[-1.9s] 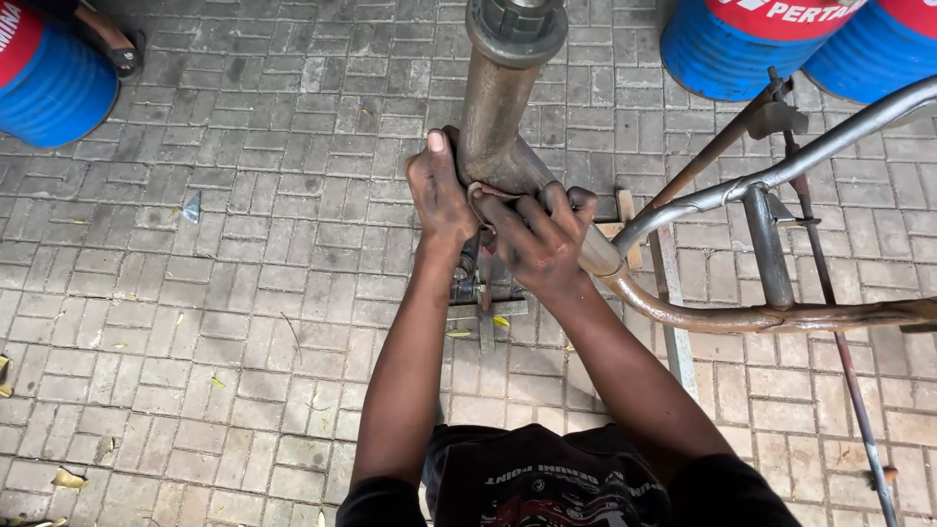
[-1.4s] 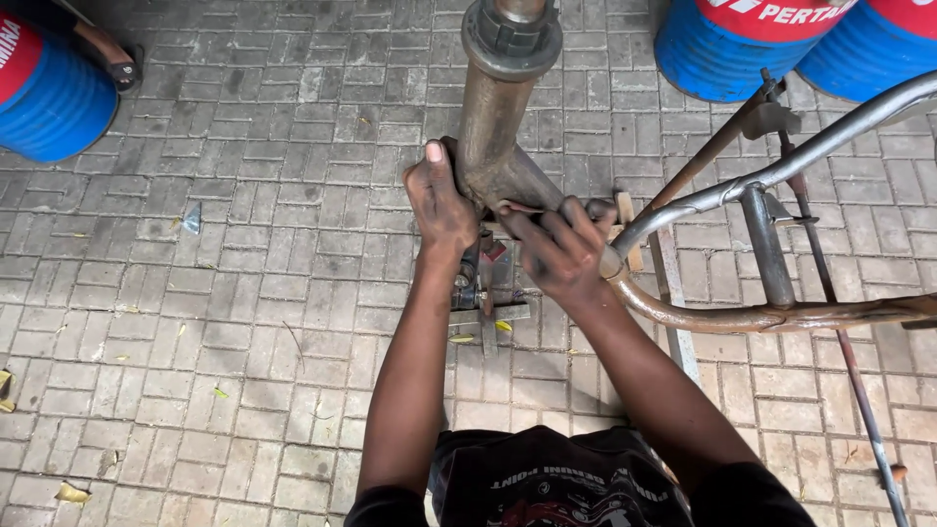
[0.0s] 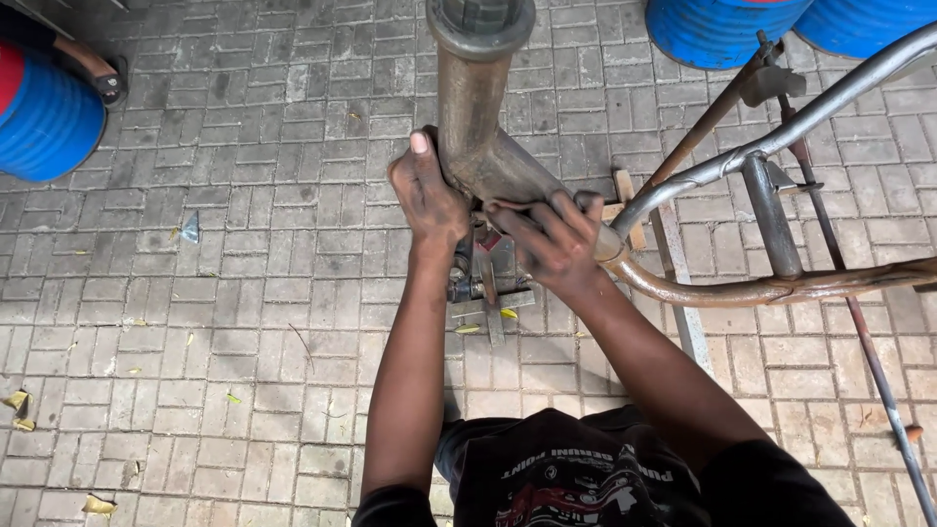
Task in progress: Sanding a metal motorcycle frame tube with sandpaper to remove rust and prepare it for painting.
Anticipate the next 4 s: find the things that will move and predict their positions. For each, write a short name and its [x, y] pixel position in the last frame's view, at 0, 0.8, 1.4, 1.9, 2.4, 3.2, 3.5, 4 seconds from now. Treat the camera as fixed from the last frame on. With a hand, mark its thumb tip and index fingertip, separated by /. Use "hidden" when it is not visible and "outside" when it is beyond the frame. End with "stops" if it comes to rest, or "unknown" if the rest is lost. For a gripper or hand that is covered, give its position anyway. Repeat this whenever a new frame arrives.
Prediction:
worn reddish-brown sandpaper: [502, 205] [532, 198] [476, 186] [474, 159] [484, 188] [474, 194] [473, 210] [486, 214]
left hand: [412, 140]/[454, 173] [409, 142]/[451, 176] [412, 144]/[453, 182] [423, 139]/[462, 175] [413, 137]/[456, 174] [411, 145]/[458, 176] [388, 146]/[451, 170] [380, 149]/[451, 165]
right hand: [517, 215]/[499, 217] [541, 217]/[517, 209] [491, 198]/[463, 202] [495, 177]/[458, 174] [498, 210]/[476, 204] [494, 211]/[469, 210] [503, 216]/[470, 217] [510, 227]/[489, 225]

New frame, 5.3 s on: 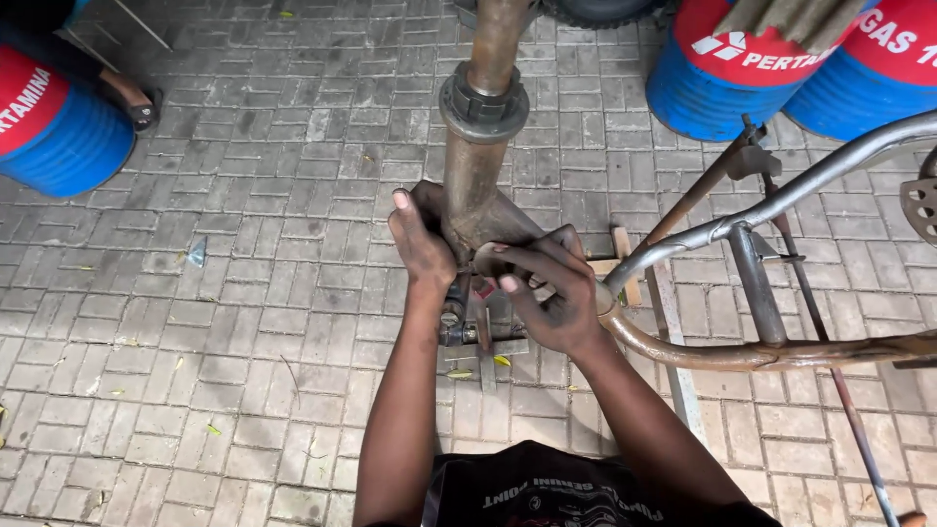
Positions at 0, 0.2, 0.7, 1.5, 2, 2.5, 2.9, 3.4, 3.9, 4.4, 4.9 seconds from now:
worn reddish-brown sandpaper: [490, 259] [472, 253] [480, 244] [442, 214] [444, 248] [486, 247] [507, 247] [483, 247] [444, 243] [479, 257] [438, 219]
left hand: [396, 192]/[455, 206] [404, 193]/[457, 212] [512, 277]/[455, 228] [553, 199]/[471, 179] [566, 247]/[461, 226] [586, 285]/[520, 234] [592, 294]/[539, 240] [571, 284]/[518, 230] [552, 260]/[466, 215] [589, 289]/[515, 240] [568, 257]/[491, 203]
right hand: [503, 277]/[494, 255] [493, 257]/[486, 241] [476, 248]/[505, 178] [593, 216]/[520, 215] [519, 275]/[529, 232] [528, 251]/[527, 226] [524, 256]/[524, 226] [519, 259]/[531, 231] [544, 268]/[526, 229] [521, 257]/[538, 215] [529, 260]/[533, 233]

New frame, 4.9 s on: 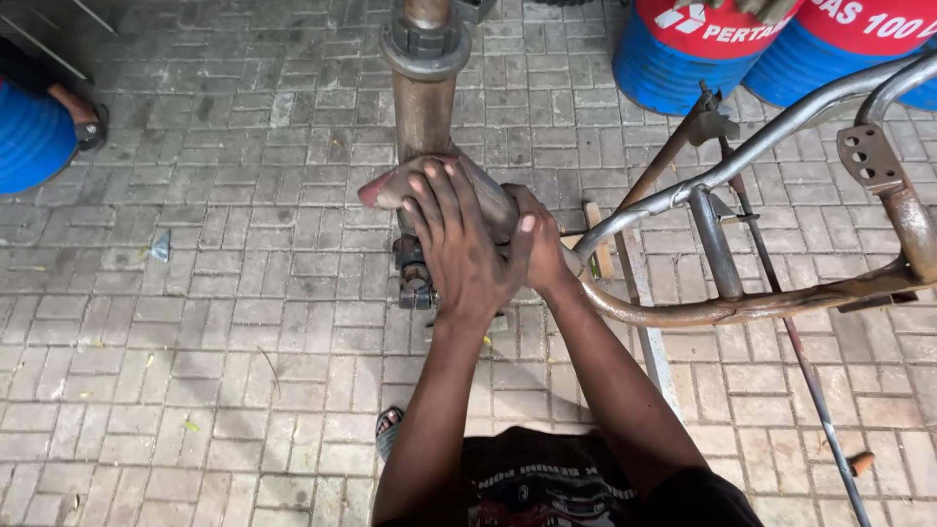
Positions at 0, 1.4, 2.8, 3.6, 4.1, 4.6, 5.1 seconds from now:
worn reddish-brown sandpaper: [398, 183] [382, 109] [400, 134] [405, 136] [414, 125] [425, 113] [436, 100]
left hand: [531, 217]/[452, 164] [457, 126]/[442, 150] [465, 106]/[445, 108] [471, 90]/[448, 92] [491, 37]/[448, 43] [497, 113]/[474, 92] [473, 64]/[436, 38]
right hand: [493, 223]/[497, 196] [478, 244]/[499, 193] stops

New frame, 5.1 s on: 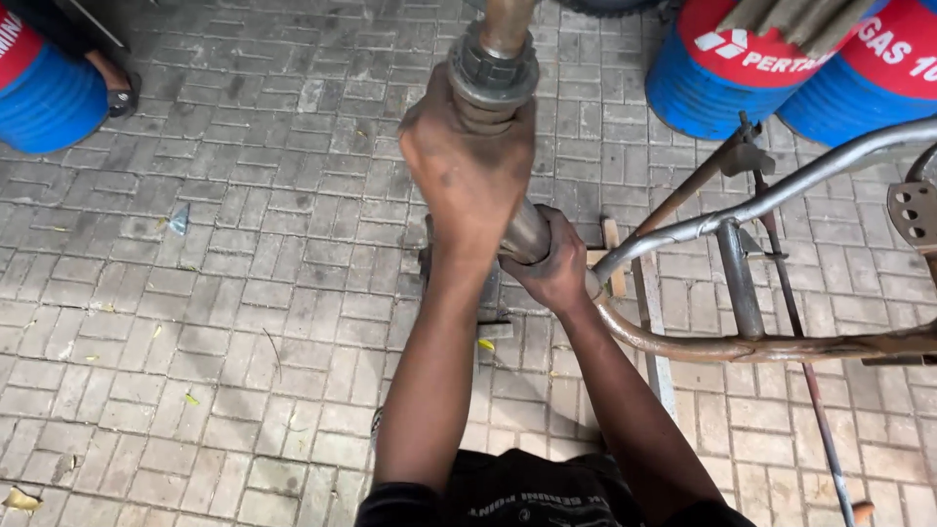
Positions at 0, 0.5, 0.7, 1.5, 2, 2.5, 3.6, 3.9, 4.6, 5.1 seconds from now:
worn reddish-brown sandpaper: [483, 123] [463, 136] [454, 129] [466, 151] [449, 159] [460, 208] [465, 189] [458, 149] [465, 164] [461, 193]
left hand: [525, 90]/[491, 62] [511, 117]/[491, 106] [524, 160]/[516, 139] [513, 112]/[497, 118] [523, 158]/[500, 144] [529, 199]/[483, 189] [533, 179]/[498, 171] [524, 117]/[494, 121] [523, 128]/[489, 129] [533, 161]/[472, 151]

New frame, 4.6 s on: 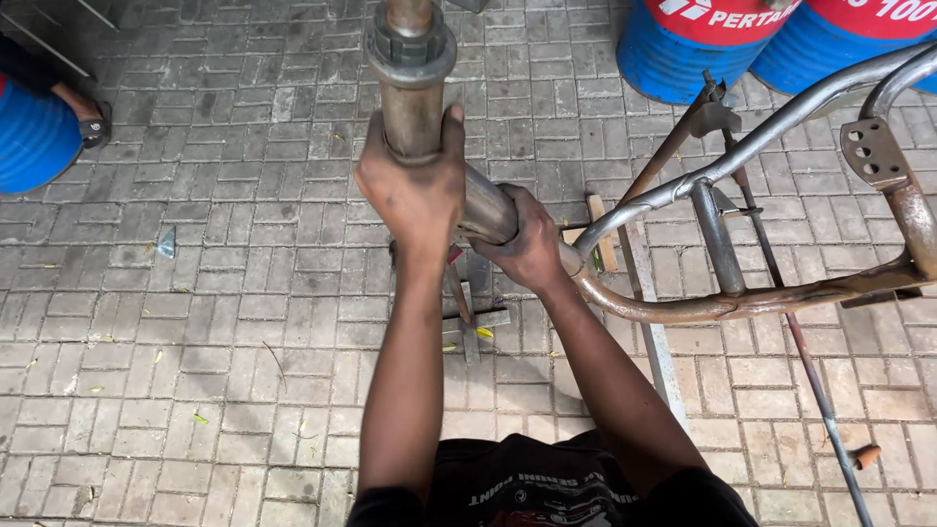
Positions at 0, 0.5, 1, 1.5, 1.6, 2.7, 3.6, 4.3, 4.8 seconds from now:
worn reddish-brown sandpaper: [408, 160] [410, 189] [414, 199] [409, 189] [402, 172] [397, 131] [393, 120] [398, 144] [391, 115]
left hand: [460, 118]/[427, 122] [474, 148]/[416, 146] [466, 156]/[414, 151] [458, 145]/[417, 145] [455, 121]/[414, 130] [462, 88]/[431, 98] [464, 84]/[427, 94] [454, 102]/[428, 101] [457, 57]/[428, 69]

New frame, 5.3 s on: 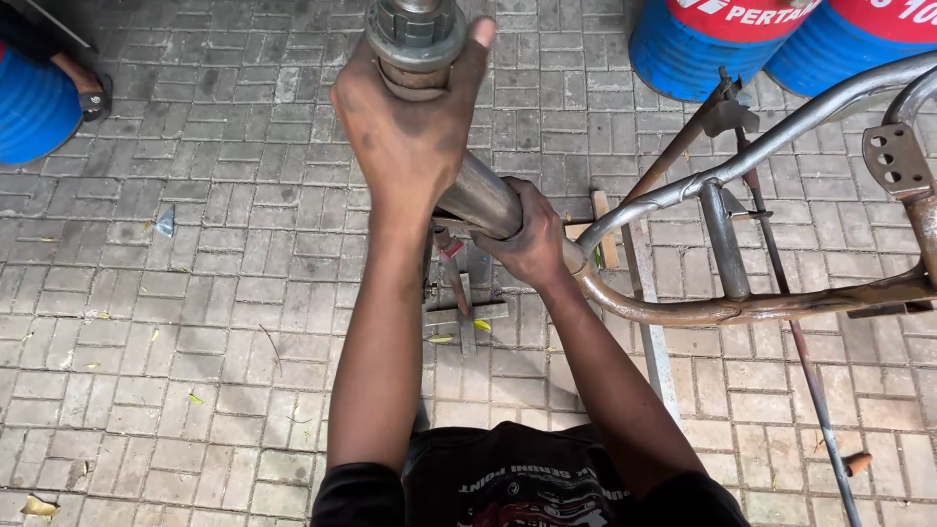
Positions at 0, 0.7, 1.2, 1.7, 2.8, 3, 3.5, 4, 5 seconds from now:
worn reddish-brown sandpaper: [410, 92] [417, 169] [418, 124] [427, 102] [460, 103] [454, 210] hidden hidden [480, 120]
left hand: [492, 29]/[441, 35] [467, 124]/[439, 147] [495, 60]/[439, 53] [531, 46]/[372, 2] [534, 74]/[370, 44] [517, 197]/[402, 177] [535, 173]/[417, 146] [522, 157]/[412, 132] [542, 93]/[381, 60]
right hand: [473, 238]/[500, 187] [480, 238]/[506, 183] [481, 237]/[506, 185] [481, 237]/[508, 188] [482, 229]/[505, 179] [490, 223]/[505, 186] [512, 200]/[515, 185] [499, 212]/[521, 159] [489, 211]/[512, 157]

